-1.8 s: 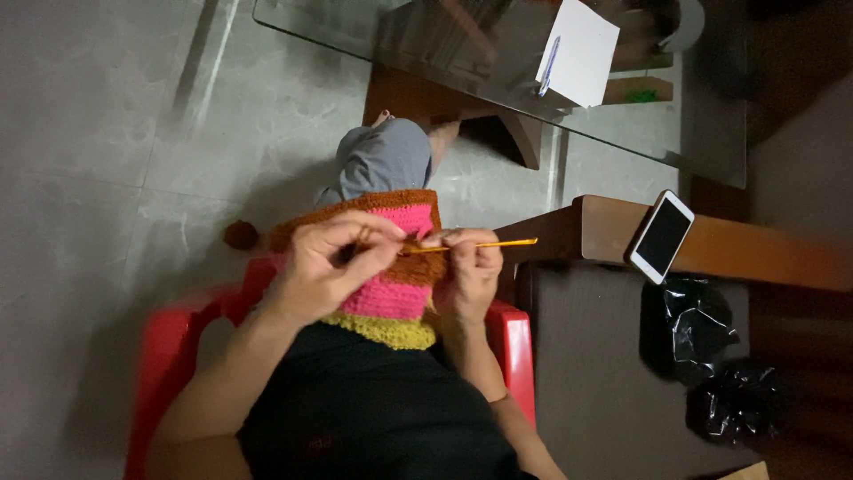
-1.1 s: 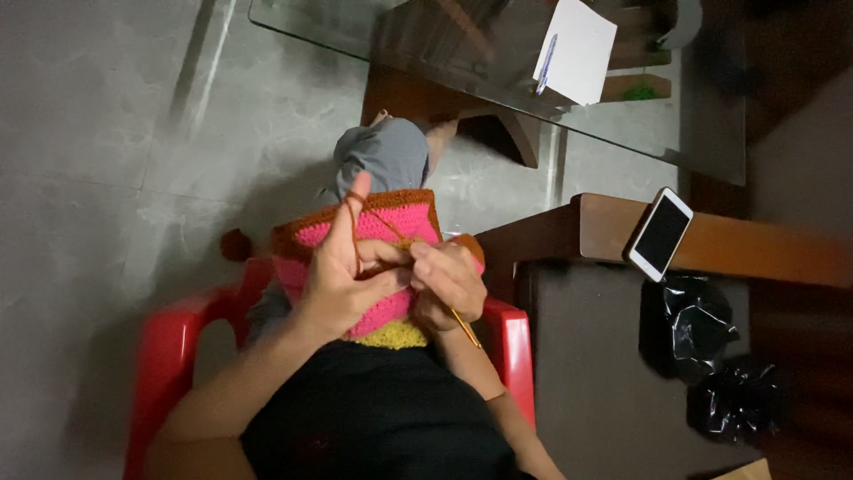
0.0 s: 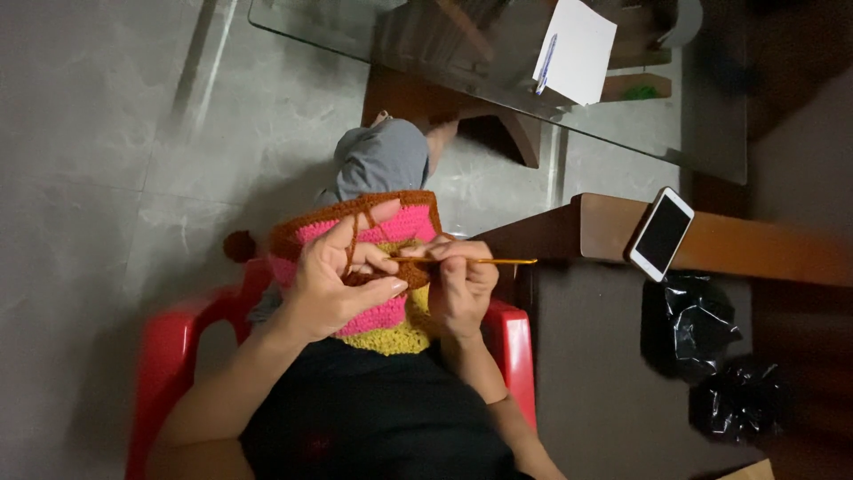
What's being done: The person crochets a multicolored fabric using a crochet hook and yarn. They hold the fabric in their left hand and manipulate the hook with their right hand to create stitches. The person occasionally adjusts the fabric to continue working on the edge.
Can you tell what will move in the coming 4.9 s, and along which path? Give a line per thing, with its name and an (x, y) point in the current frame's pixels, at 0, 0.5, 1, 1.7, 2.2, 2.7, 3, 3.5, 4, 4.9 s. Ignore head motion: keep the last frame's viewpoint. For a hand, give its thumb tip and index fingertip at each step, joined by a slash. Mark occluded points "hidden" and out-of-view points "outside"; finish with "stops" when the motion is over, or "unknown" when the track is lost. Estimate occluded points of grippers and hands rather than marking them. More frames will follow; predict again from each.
orange crochet hook: (464, 260) (460, 278) (469, 250) (458, 286) (482, 269) (471, 264) (441, 285) (444, 288) (481, 264) (461, 290)
left hand: (406, 289)/(394, 204) (416, 281)/(400, 206) (390, 279)/(403, 225) (420, 287)/(412, 216) (390, 273)/(391, 253) (396, 275)/(374, 177) (401, 267)/(348, 173) (402, 273)/(358, 181) (400, 290)/(392, 208) (397, 283)/(385, 201)
right hand: (455, 255)/(440, 257) (443, 257)/(429, 260) (469, 243)/(452, 251) (433, 290)/(421, 271) (488, 272)/(463, 272) (462, 260)/(446, 258) (398, 267)/(401, 253) (408, 274)/(408, 257) (485, 265)/(460, 264) (439, 283)/(422, 268)

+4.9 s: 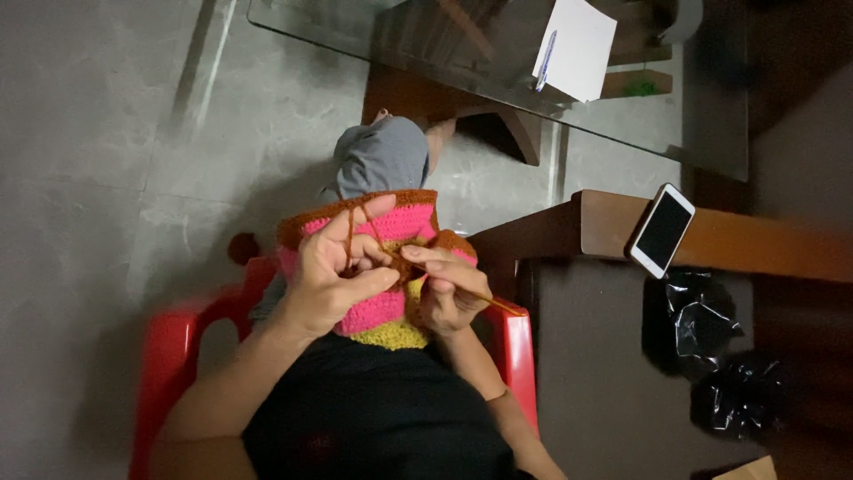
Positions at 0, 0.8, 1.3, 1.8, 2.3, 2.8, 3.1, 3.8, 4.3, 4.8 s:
orange crochet hook: (461, 288) (475, 263) (450, 299) (458, 248) (482, 264) (457, 285) (481, 274) (470, 262) (471, 277) (467, 294)
left hand: (397, 281)/(385, 199) (420, 288)/(415, 225) (419, 281)/(409, 223) (403, 290)/(408, 235) (399, 288)/(402, 248) (408, 276)/(405, 225) (382, 269)/(379, 257) (383, 250)/(371, 271) (376, 258)/(320, 159) (423, 297)/(353, 170)
right hand: (438, 281)/(422, 266) (476, 263)/(456, 261) (419, 276)/(420, 263) (469, 241)/(447, 246) (470, 261)/(455, 267) (437, 280)/(422, 262) (480, 272)/(456, 274) (462, 257)/(446, 261) (456, 273)/(439, 271) (442, 293)/(431, 279)

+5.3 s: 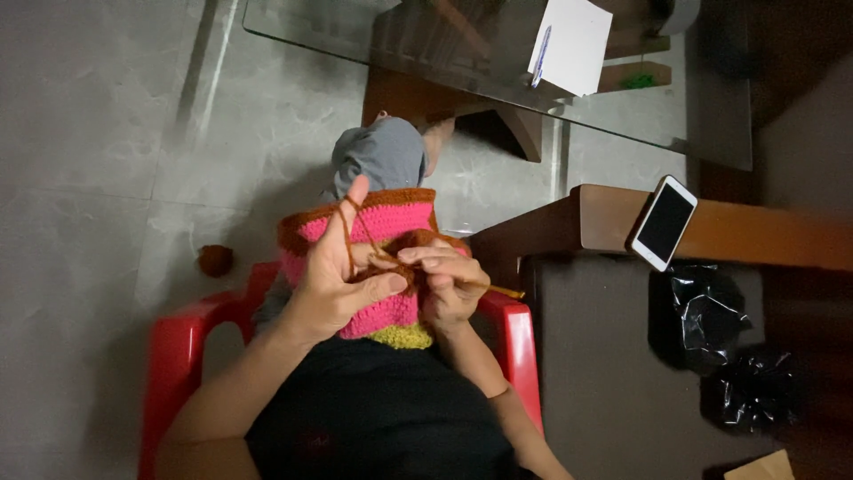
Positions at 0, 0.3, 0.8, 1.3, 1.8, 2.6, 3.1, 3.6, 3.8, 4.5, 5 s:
orange crochet hook: (456, 279) (482, 277) (443, 284) (443, 279) (466, 269) (434, 284) (457, 245) (441, 288) (428, 305) (474, 278) (462, 261)
left hand: (408, 286)/(363, 182) (394, 288)/(383, 203) (397, 276)/(367, 197) (395, 277)/(360, 191) (390, 277)/(380, 202) (391, 279)/(374, 201) (393, 290)/(399, 232) (382, 259)/(386, 233) (399, 280)/(392, 218) (382, 279)/(378, 260) (374, 253)/(375, 258)
right hand: (440, 278)/(419, 266) (488, 277)/(462, 272) (398, 275)/(395, 260) (411, 276)/(402, 262) (466, 270)/(442, 259) (410, 282)/(409, 260) (472, 238)/(448, 248) (418, 284)/(413, 276) (396, 290)/(400, 281) (474, 280)/(448, 281) (458, 256)/(441, 261)

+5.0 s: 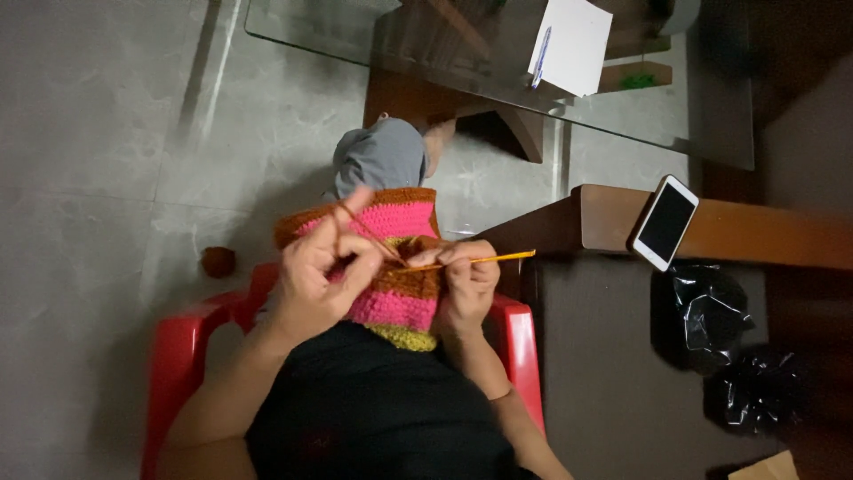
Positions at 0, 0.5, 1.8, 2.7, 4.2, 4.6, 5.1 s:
orange crochet hook: (464, 263) (469, 285) (445, 285) (479, 256) (473, 257) (461, 281) (434, 294)
left hand: (375, 255)/(376, 260) (412, 300)/(354, 184) (403, 289)/(389, 206) (400, 280)/(401, 236) (391, 287)/(396, 243) (381, 270)/(386, 262) (390, 278)/(384, 226)
right hand: (459, 257)/(442, 262) (449, 279)/(433, 273) (412, 280)/(405, 262) (483, 261)/(456, 261) (469, 253)/(447, 256) (431, 272)/(420, 272) (405, 286)/(405, 273)

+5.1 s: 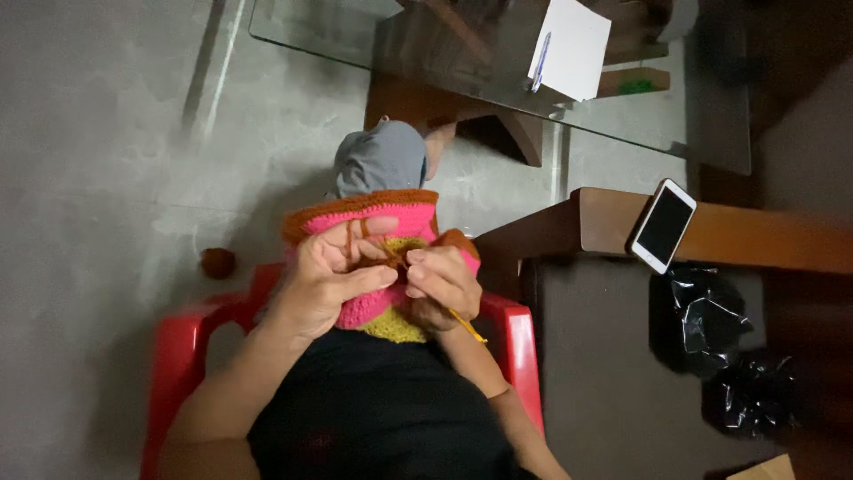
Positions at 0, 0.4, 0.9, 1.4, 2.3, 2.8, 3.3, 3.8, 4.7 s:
orange crochet hook: (437, 296) (474, 283) (457, 282) (469, 276) (448, 272) (448, 278) (478, 262) (443, 276) (478, 266)
left hand: (393, 279)/(388, 227) (383, 260)/(381, 245) (393, 264)/(340, 179) (393, 277)/(372, 194) (403, 276)/(381, 196) (408, 281)/(391, 205) (384, 287)/(401, 233) (399, 269)/(388, 209) (390, 279)/(391, 227)
right hand: (408, 288)/(408, 275) (471, 283)/(452, 280) (425, 271)/(414, 262) (457, 273)/(439, 262) (431, 269)/(417, 255) (424, 280)/(412, 262) (483, 266)/(453, 267) (417, 269)/(413, 249) (467, 260)/(450, 261)

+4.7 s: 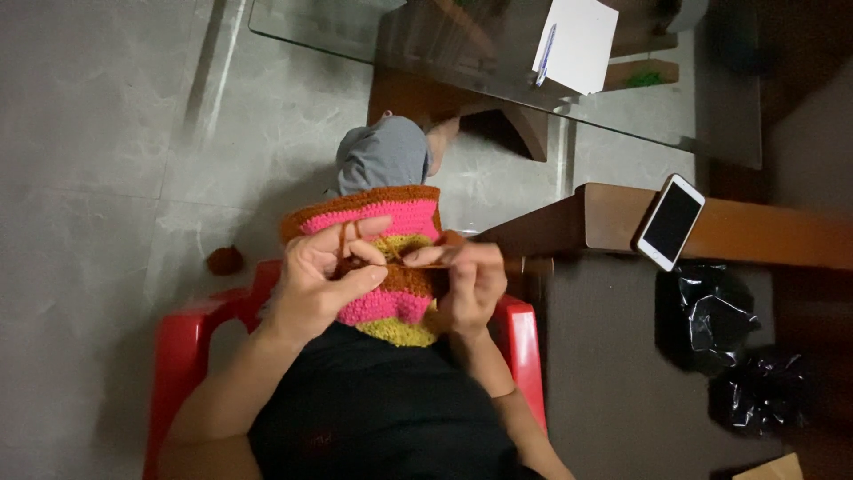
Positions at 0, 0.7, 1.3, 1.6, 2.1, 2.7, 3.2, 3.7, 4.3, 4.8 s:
orange crochet hook: (477, 267) (476, 279) (479, 288) (445, 264) (469, 260) (443, 289) (465, 275) (482, 269) (446, 289) (478, 282)
left hand: (388, 281)/(389, 228) (384, 275)/(383, 229) (406, 273)/(397, 223) (400, 274)/(391, 218) (368, 249)/(377, 252) (393, 269)/(390, 243) (397, 276)/(346, 179) (394, 280)/(361, 184) (402, 273)/(361, 184) (394, 275)/(377, 190)
right hand: (465, 261)/(449, 261) (477, 281)/(448, 272) (470, 282)/(452, 275) (429, 260)/(417, 260) (466, 254)/(448, 261) (401, 274)/(401, 261) (462, 275)/(438, 267) (492, 274)/(464, 271) (412, 284)/(406, 265) (472, 279)/(452, 271)

